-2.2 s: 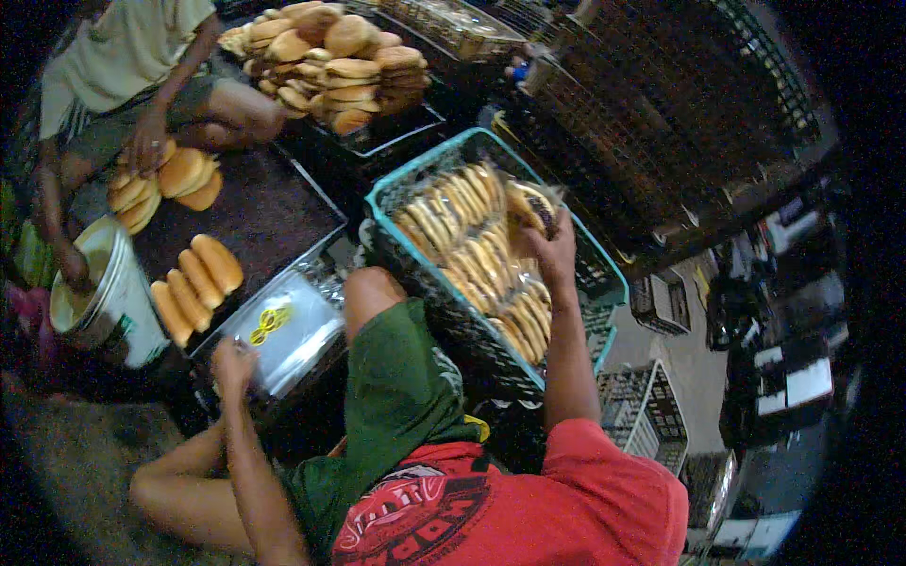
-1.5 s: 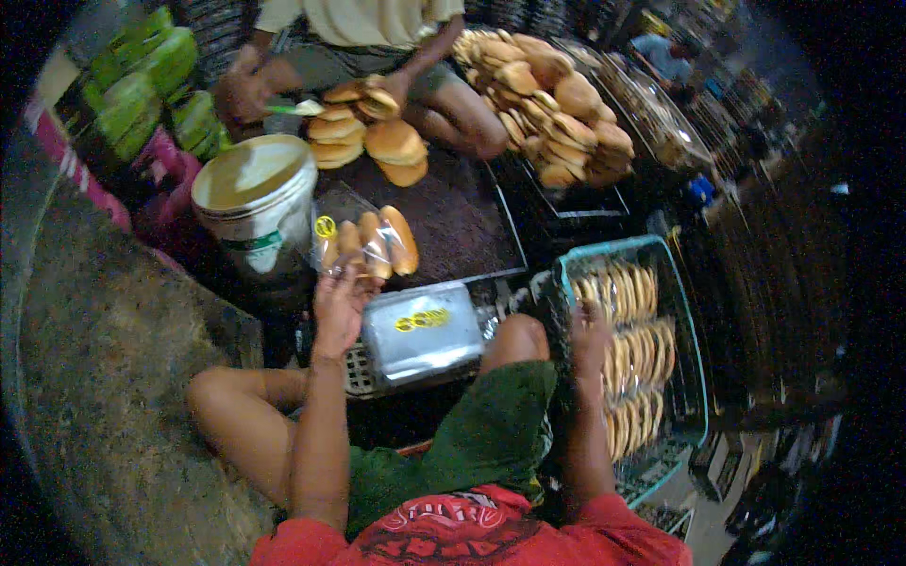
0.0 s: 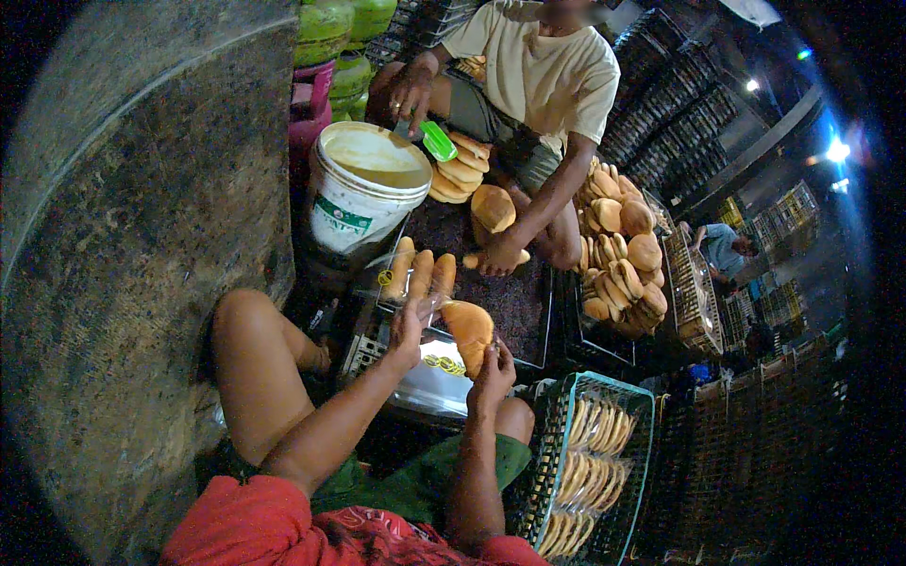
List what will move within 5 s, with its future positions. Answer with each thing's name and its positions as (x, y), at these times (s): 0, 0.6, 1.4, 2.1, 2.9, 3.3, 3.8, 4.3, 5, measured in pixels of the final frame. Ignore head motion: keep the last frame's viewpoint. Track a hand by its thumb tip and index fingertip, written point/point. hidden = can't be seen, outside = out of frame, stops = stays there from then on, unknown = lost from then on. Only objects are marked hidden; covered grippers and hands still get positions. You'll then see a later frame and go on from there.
folded filled bun: (469, 334) (465, 334) (447, 325) (624, 454) hidden hidden hidden hidden hidden
folded filled bun: hidden hidden hidden hidden (479, 305) (475, 297) (489, 331) (464, 358) (452, 334)
clear plastic bag with yellow label: (401, 283) (411, 292) (439, 304) (623, 457) hidden hidden hidden hidden hidden
clear plastic bag with yellow label: hidden hidden hidden (427, 362) (432, 337) (455, 291) (424, 273) (400, 270) (441, 290)
left hand: (421, 296)/(434, 301) (417, 292)/(426, 299) (431, 305)/(436, 305) (411, 354)/(413, 333) (425, 329)/(415, 325) (426, 295)/(428, 291) (426, 297)/(430, 300) (409, 290)/(412, 295) (439, 303)/(444, 302)
right hand: (490, 347)/(494, 341) (485, 351)/(490, 343) (453, 350)/(466, 340) (616, 469)/(632, 461) (567, 434)/(573, 431) (471, 276)/(496, 276) (513, 322)/(507, 328) (495, 356)/(489, 346) (480, 339)/(470, 331)

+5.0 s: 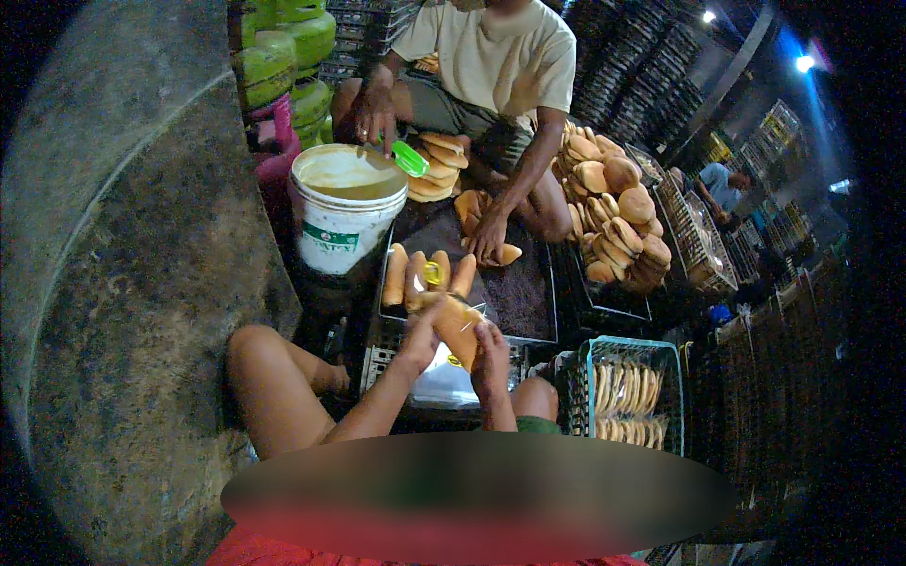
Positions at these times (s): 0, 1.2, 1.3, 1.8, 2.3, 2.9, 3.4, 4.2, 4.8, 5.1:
folded filled bun: (456, 327) (635, 491) (634, 491) hidden hidden hidden hidden hidden hidden hidden
folded filled bun: hidden (482, 284) (482, 284) (482, 284) (502, 289) (473, 325) (447, 312) (665, 433) (643, 486) hidden
clear plastic bag with yellow label: (437, 287) (638, 491) (636, 491) hidden hidden hidden hidden hidden hidden hidden
clear plastic bag with yellow label: hidden (447, 363) (446, 364) (444, 308) (407, 263) (400, 278) (387, 284) (657, 434) (641, 487) hidden
clear plastic bag with yellow label: hidden hidden hidden hidden hidden hidden hidden (450, 369) (448, 360) (459, 345)
left hand: (437, 300)/(443, 298) (417, 349)/(415, 332) (417, 346)/(412, 334) (424, 321)/(419, 317) (418, 287)/(421, 286) (443, 304)/(446, 300) (407, 290)/(419, 286) (428, 358)/(429, 333) (426, 332)/(421, 330) (444, 341)/(435, 325)
right hand: (484, 326)/(473, 321) (646, 498)/(653, 503) (648, 490)/(652, 497) (535, 316)/(545, 312) (525, 289)/(529, 285) (490, 331)/(497, 324) (470, 336)/(475, 327) (660, 442)/(666, 441) (644, 504)/(640, 518) (628, 425)/(640, 420)

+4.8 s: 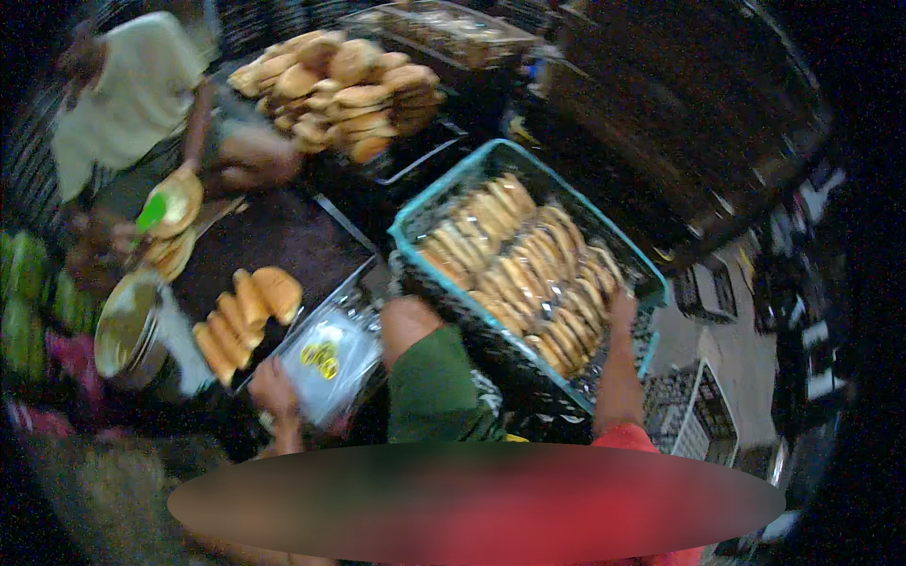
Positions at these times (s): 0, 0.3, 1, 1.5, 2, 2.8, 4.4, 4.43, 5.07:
folded filled bun: (278, 293) (278, 293) (288, 265) (281, 376) (281, 345) (280, 368) (287, 349) (288, 346) (258, 330)
clear plastic bag with yellow label: (316, 359) (308, 341) (187, 366) (202, 378) (229, 348) (231, 352) (221, 318) (220, 315) (259, 321)
left hand: (276, 362)/(274, 362) (293, 354)/(276, 349) (218, 354)/(225, 354) (234, 358)/(240, 356) (235, 348)/(246, 336) (224, 356)/(240, 346) (245, 340)/(253, 328) (250, 338)/(256, 326) (279, 334)/(295, 331)
right hand: (620, 285)/(631, 296) (512, 262)/(520, 246) (284, 258)/(284, 259) (288, 360)/(282, 349) (296, 329)/(293, 324) (293, 350)/(284, 345) (299, 331)/(292, 337) (300, 328)/(293, 332) (298, 349)/(305, 335)

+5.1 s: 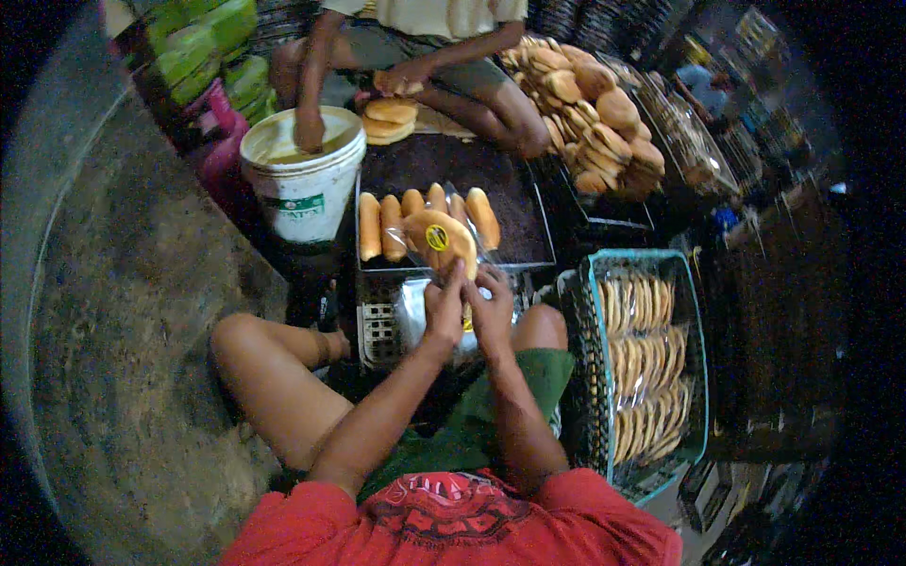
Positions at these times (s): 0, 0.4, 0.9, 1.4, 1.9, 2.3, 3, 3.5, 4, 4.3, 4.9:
folded filled bun: (442, 243) (536, 289) (667, 448) hidden hidden hidden hidden hidden hidden hidden hidden
folded filled bun: (483, 218) (483, 218) (483, 218) (483, 218) (491, 220) (431, 269) (455, 262) (457, 261) (459, 267) (461, 271) (455, 275)
clear plastic bag with yellow label: (440, 238) (537, 284) (667, 448) hidden hidden hidden hidden hidden hidden hidden hidden
clear plastic bag with yellow label: hidden hidden (448, 304) (459, 283) (369, 205) (366, 224) (401, 236) (416, 239) (384, 225) (402, 231) (368, 225)
left hand: (459, 261)/(462, 269) (495, 311)/(483, 290) (415, 293)/(412, 289) (439, 297)/(431, 301) (378, 230)/(387, 233) (390, 239)/(399, 244) (401, 246)/(418, 242) (443, 250)/(438, 240) (432, 241)/(437, 237) (418, 238)/(427, 237) (418, 251)/(426, 248)
right hand: (463, 284)/(474, 278) (551, 298)/(549, 291) (686, 441)/(698, 450) (505, 266)/(504, 264) (492, 199)/(513, 191) (435, 287)/(447, 261) (467, 265)/(474, 252) (468, 261)/(472, 250) (470, 262)/(472, 248) (471, 267)/(473, 250) (462, 269)/(469, 253)

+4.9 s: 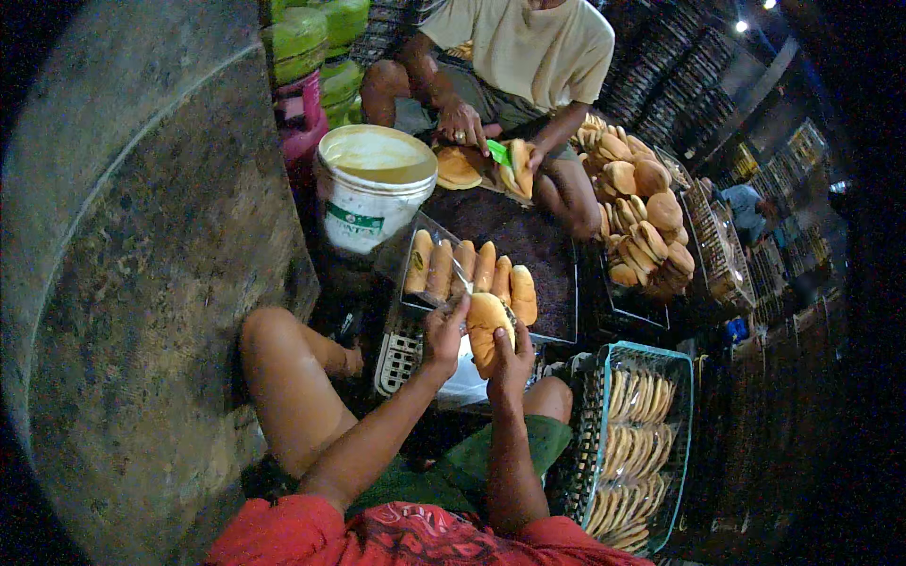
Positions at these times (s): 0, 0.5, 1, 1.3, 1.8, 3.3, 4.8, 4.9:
folded filled bun: (490, 331) (494, 328) (520, 301) (577, 390) (570, 539) hidden hidden hidden
folded filled bun: hidden hidden hidden (553, 283) (553, 283) (539, 316) (509, 311) (537, 341)
clear plastic bag with yellow label: (426, 263) (472, 267) (523, 285) (580, 383) (580, 538) hidden hidden hidden
clear plastic bag with yellow label: hidden hidden hidden hidden (464, 352) (469, 264) (511, 300) (544, 334)
left hand: (467, 301)/(472, 300) (481, 299)/(487, 293) (523, 317)/(528, 320) (536, 383)/(526, 390) (434, 341)/(441, 319) (489, 278)/(493, 283) (526, 336)/(527, 334) (545, 370)/(549, 370)
right hand: (500, 328)/(508, 315) (507, 328)/(517, 311) (539, 351)/(548, 343) (587, 400)/(587, 391) (580, 535)/(580, 547) (547, 337)/(571, 333) (555, 372)/(560, 364) (572, 399)/(583, 388)

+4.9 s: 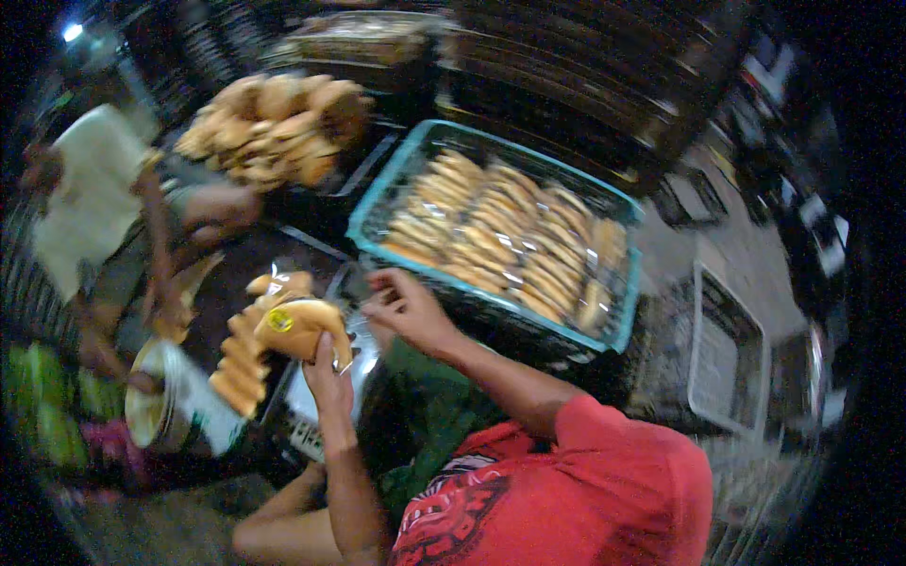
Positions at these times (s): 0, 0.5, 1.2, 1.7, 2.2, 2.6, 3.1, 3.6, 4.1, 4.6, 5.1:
folded filled bun: (303, 330) (600, 278) (594, 286) hidden hidden hidden hidden hidden hidden hidden hidden
folded filled bun: (279, 283) (279, 283) (279, 283) (279, 283) (279, 283) (279, 283) (279, 283) (321, 260) (297, 250) (278, 305) (254, 334)
clear plastic bag with yellow label: (294, 324) (596, 279) (591, 287) hidden hidden hidden hidden hidden hidden hidden hidden
clear plastic bag with yellow label: hidden hidden hidden hidden (331, 366) (329, 370) (246, 355) (203, 358) (219, 356) (234, 349) (209, 352)
white perforated plastic crate: (715, 351) (715, 351) (724, 336) (615, 188) (524, 198) (503, 193) (493, 190) stops
left hand: (330, 334)/(339, 322) (445, 295)/(443, 285) (600, 317)/(590, 286) (441, 321)/(446, 330) (311, 385)/(292, 381) (300, 388)/(297, 391) (265, 377)/(273, 380) (237, 378)/(242, 378) (245, 347)/(252, 342) (254, 338)/(267, 325) (253, 344)/(253, 339)
right hand: (365, 319)/(368, 293) (585, 282)/(611, 270) (714, 355)/(724, 356) (528, 139)/(548, 141) (494, 250)/(497, 225) (468, 256)/(472, 230) (396, 248)/(399, 216) (301, 251)/(309, 233) (305, 241)/(314, 218) (308, 301)/(309, 284) (279, 338)/(276, 305)

